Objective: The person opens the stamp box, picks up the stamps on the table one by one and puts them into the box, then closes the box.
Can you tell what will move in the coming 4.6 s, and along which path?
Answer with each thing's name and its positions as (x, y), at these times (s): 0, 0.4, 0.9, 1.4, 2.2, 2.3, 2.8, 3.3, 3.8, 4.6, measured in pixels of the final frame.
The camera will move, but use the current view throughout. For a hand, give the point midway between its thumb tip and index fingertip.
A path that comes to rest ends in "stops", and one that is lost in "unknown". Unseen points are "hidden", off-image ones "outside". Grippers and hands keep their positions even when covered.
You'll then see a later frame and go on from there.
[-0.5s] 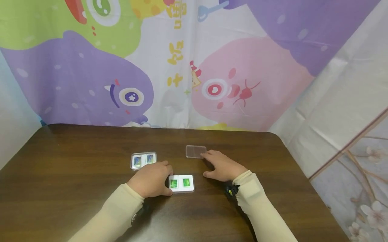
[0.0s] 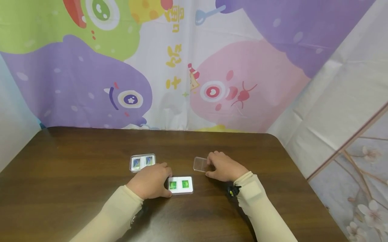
clear plastic box lid: (204, 165) (205, 165) (207, 168) (207, 167) (209, 169) (209, 169) (210, 169) (210, 168) (204, 163) (187, 178)
right hand: (205, 167) (208, 165) (212, 170) (207, 165) (210, 170) (210, 170) (211, 170) (210, 168) (204, 162) (187, 178)

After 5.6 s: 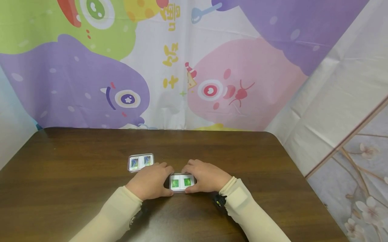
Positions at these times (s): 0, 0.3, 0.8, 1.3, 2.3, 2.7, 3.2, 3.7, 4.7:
clear plastic box lid: (182, 182) (183, 182) (183, 182) (182, 182) (183, 182) (187, 180) (193, 172) (194, 170) (195, 166)
white stamp box with green stamps: (182, 184) (181, 184) (181, 183) (182, 183) (182, 184) (186, 181) (193, 173) (194, 171) (195, 167)
right hand: (182, 180) (182, 180) (183, 180) (183, 180) (183, 181) (188, 179) (193, 170) unknown

